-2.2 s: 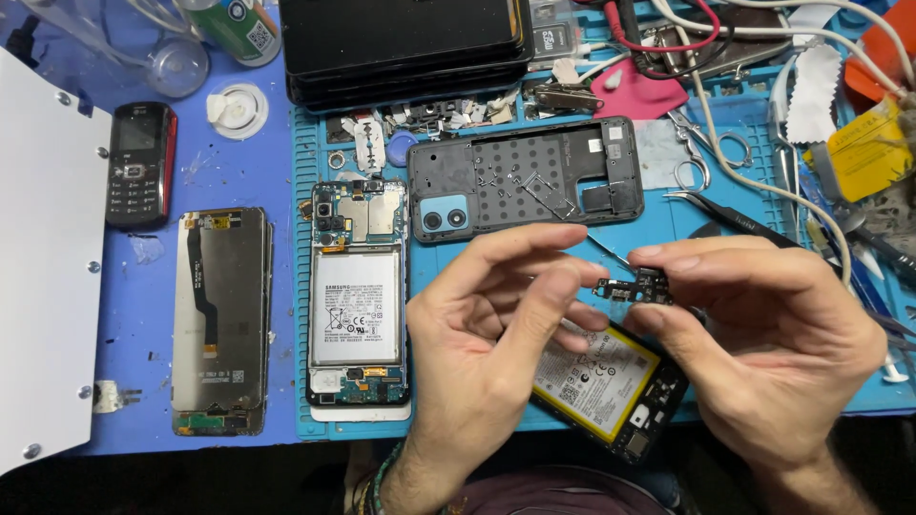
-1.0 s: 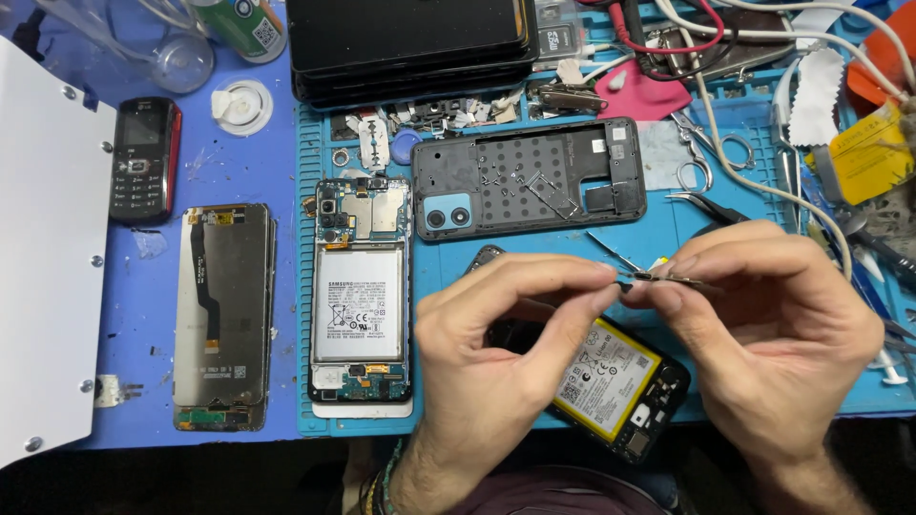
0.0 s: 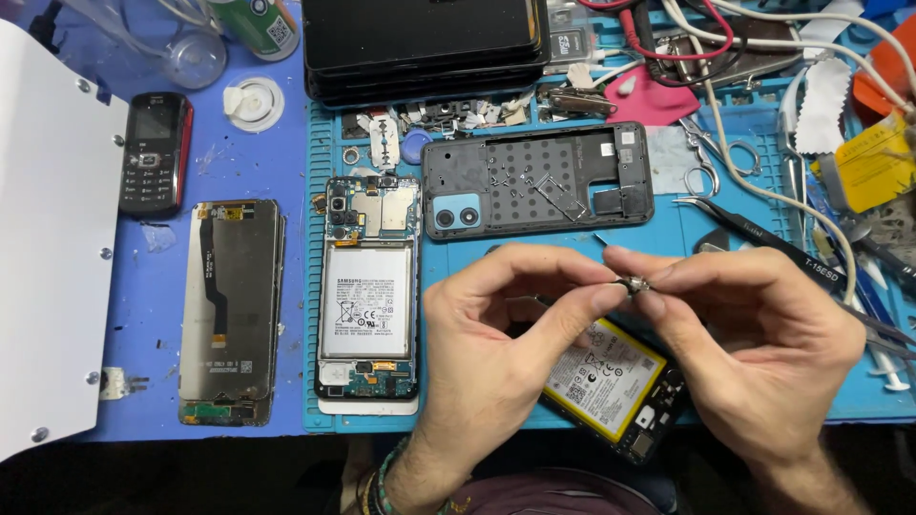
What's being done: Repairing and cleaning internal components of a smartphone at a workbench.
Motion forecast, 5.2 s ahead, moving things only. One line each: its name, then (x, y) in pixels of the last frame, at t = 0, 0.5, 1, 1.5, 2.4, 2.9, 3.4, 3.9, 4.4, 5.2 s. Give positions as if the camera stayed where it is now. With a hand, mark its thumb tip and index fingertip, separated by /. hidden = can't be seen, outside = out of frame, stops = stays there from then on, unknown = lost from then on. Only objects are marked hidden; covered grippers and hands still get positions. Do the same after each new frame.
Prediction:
small black charging-port circuit board: (634, 285) (631, 286) (628, 288) (634, 281) (618, 288) (614, 299) (660, 299) (717, 368) (660, 356) (813, 336)
left hand: (607, 302)/(599, 281) (608, 300)/(596, 278) (608, 296)/(594, 263) (619, 310)/(615, 288) (613, 307)/(611, 306) (619, 315)/(621, 298) (644, 317)/(655, 295) (679, 408)/(693, 395) (649, 404)/(661, 382) (483, 404)/(562, 299)
right hand: (644, 309)/(670, 285) (643, 318)/(669, 290) (636, 330)/(663, 296) (635, 331)/(662, 304) (623, 337)/(639, 308) (638, 324)/(649, 290) (668, 317)/(684, 290) (757, 359)/(737, 331) (678, 385)/(680, 391) (824, 345)/(857, 340)

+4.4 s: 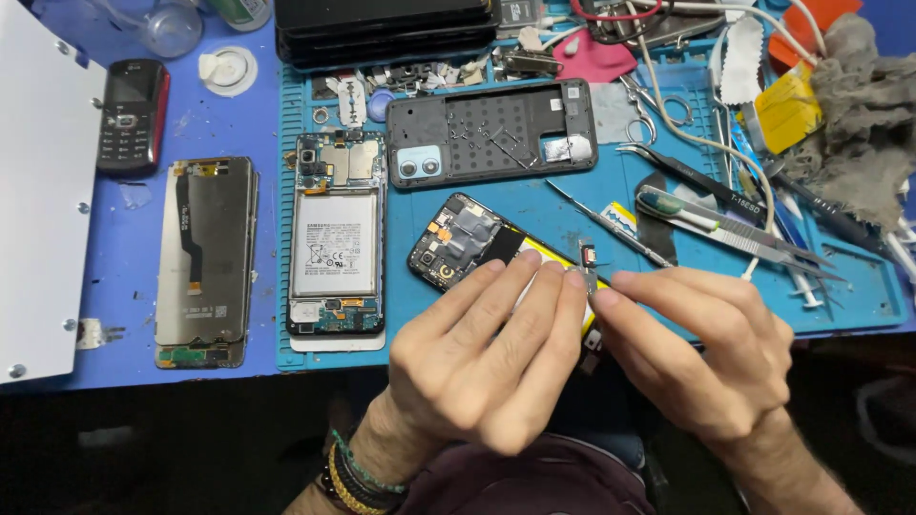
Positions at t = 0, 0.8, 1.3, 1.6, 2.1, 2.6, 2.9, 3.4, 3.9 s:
small black charging-port circuit board: (590, 272) (724, 256) (724, 256) (712, 257) (719, 258) (696, 273) (672, 291) (579, 280) (628, 318)
opened phone with yellow-edged battery: (494, 260) (526, 301) (515, 317) (468, 326) (518, 325) (511, 315) (527, 332) (506, 318) (509, 313)
left hand: (571, 299)/(579, 276) (440, 333)/(506, 229) (416, 357)/(455, 231) (416, 409)/(329, 320) (545, 437)/(471, 387) (478, 393)/(489, 373) (544, 403)/(551, 395) (515, 386)/(522, 336) (549, 357)/(529, 297)
right hand: (607, 298)/(604, 297) (734, 264)/(756, 254) (734, 259)/(758, 252) (717, 266)/(743, 257) (727, 268)/(760, 255) (713, 280)/(735, 268) (677, 298)/(706, 283) (607, 299)/(613, 294) (658, 337)/(657, 328)

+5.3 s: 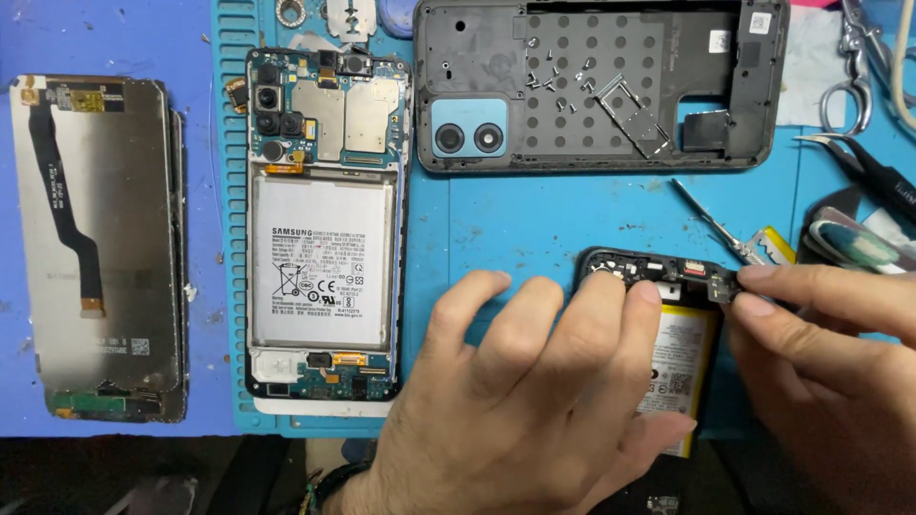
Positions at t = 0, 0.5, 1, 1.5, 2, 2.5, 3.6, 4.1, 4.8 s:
small black charging-port circuit board: (701, 278) (700, 277) (697, 286) (670, 277) (666, 275) (665, 279) hidden hidden (759, 263)
opened phone with yellow-edged battery: (661, 386) (664, 388) (673, 386) (676, 389) (678, 385) (678, 383) (672, 370) (679, 371) (685, 372)
left hand: (677, 399)/(654, 285) (681, 397)/(668, 298) (682, 396)/(670, 302) (687, 402)/(668, 296) (689, 398)/(669, 298) (691, 397)/(668, 296) (688, 395)/(666, 309) (693, 389)/(667, 290) (693, 390)/(671, 296)
right hand: (746, 311)/(757, 309) (748, 314)/(750, 305) (742, 318)/(768, 314) (705, 314)/(718, 315) (703, 317)/(711, 303) (697, 328)/(706, 310) unknown

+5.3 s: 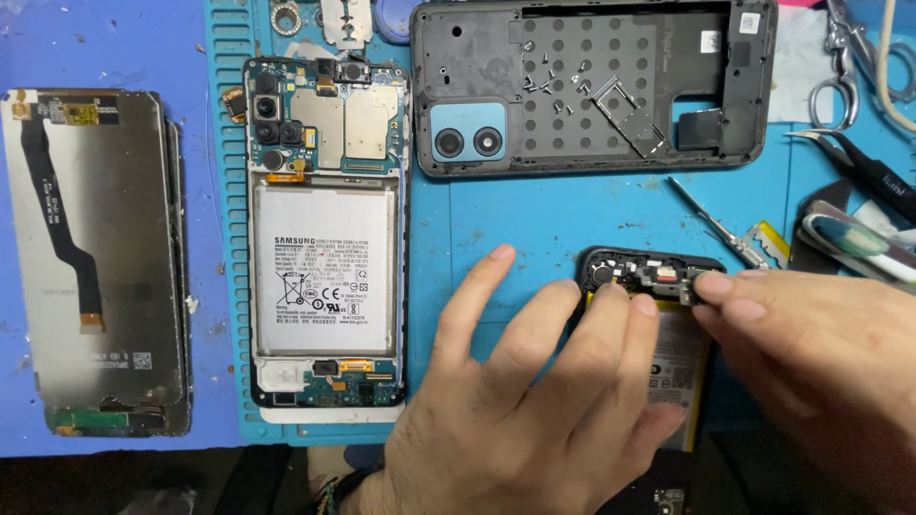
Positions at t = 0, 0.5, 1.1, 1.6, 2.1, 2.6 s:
small black charging-port circuit board: (670, 283) (658, 277) (665, 271) (727, 259) (731, 307) (754, 314)
opened phone with yellow-edged battery: (670, 381) (667, 380) (667, 373) (671, 374) (659, 417) (659, 417)
left hand: (675, 387)/(659, 299) (674, 387)/(655, 295) (674, 386)/(655, 297) (676, 384)/(662, 295) (722, 370)/(715, 336) (728, 378)/(729, 370)
right hand: (710, 335)/(736, 293) (702, 383)/(723, 323) (695, 362)/(712, 315) (767, 313)/(814, 279) (781, 325)/(843, 296) (760, 371)/(836, 331)

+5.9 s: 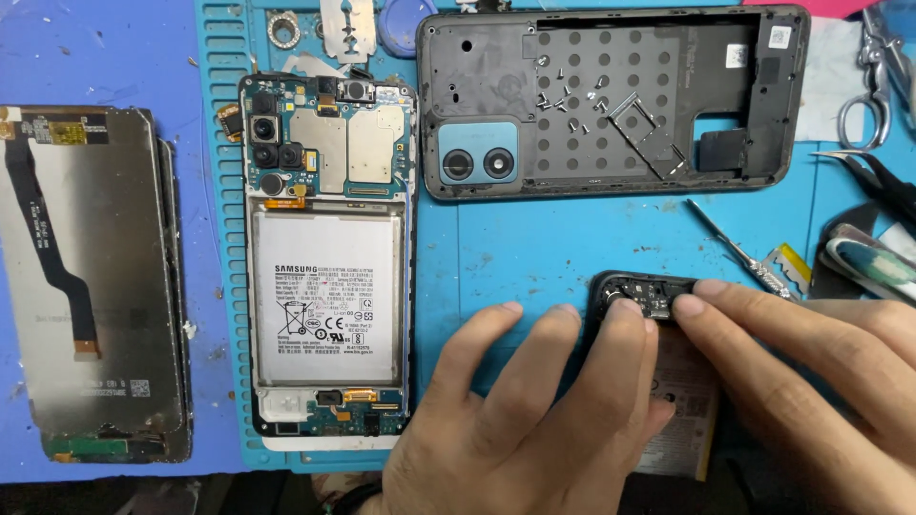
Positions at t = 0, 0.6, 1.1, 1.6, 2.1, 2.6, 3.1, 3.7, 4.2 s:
left hand: (650, 385)/(649, 341) (653, 390)/(644, 328) (653, 392)/(644, 330) (651, 388)/(641, 329) (653, 396)/(654, 339) (645, 390)/(650, 338) (657, 396)/(651, 332) (656, 404)/(655, 333) (650, 402)/(651, 347)
right hand: (706, 399)/(680, 318) (705, 386)/(696, 311) (700, 359)/(687, 305) (688, 317)/(691, 299) (679, 313)/(686, 288) (683, 319)/(690, 290) (747, 344)/(775, 268) (700, 383)/(689, 327) (693, 383)/(667, 315)

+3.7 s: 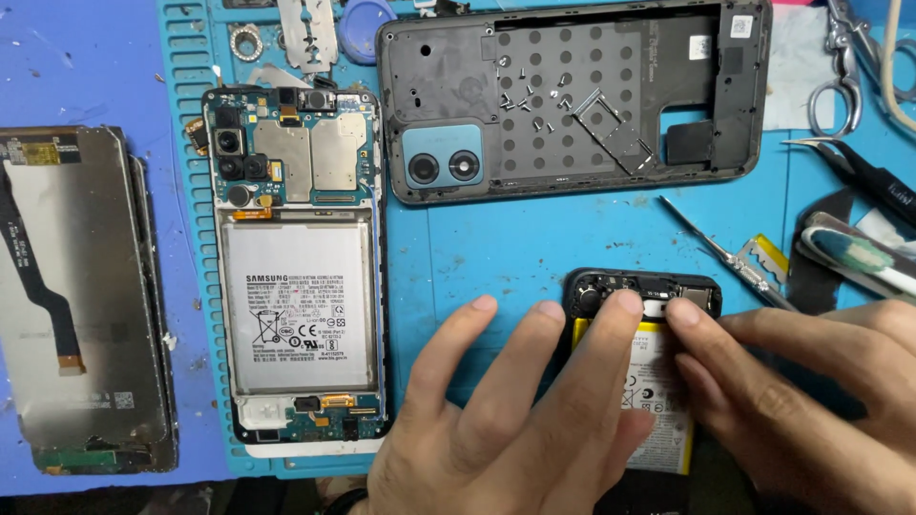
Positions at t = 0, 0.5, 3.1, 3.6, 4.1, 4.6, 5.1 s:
small black charging-port circuit board: (633, 289) (633, 289) hidden hidden (659, 289) (646, 287) (636, 284)
opened phone with yellow-edged battery: (651, 401) (649, 406) (653, 408) (656, 412) (651, 414) (637, 408) (633, 408)
left hand: (642, 405)/(638, 332) (635, 402)/(635, 346) (613, 309)/(623, 262) (628, 323)/(626, 294) (617, 318)/(625, 289) (615, 316)/(618, 283) (608, 314)/(618, 283)
right hand: (695, 380)/(681, 324) (685, 381)/(656, 312) unknown

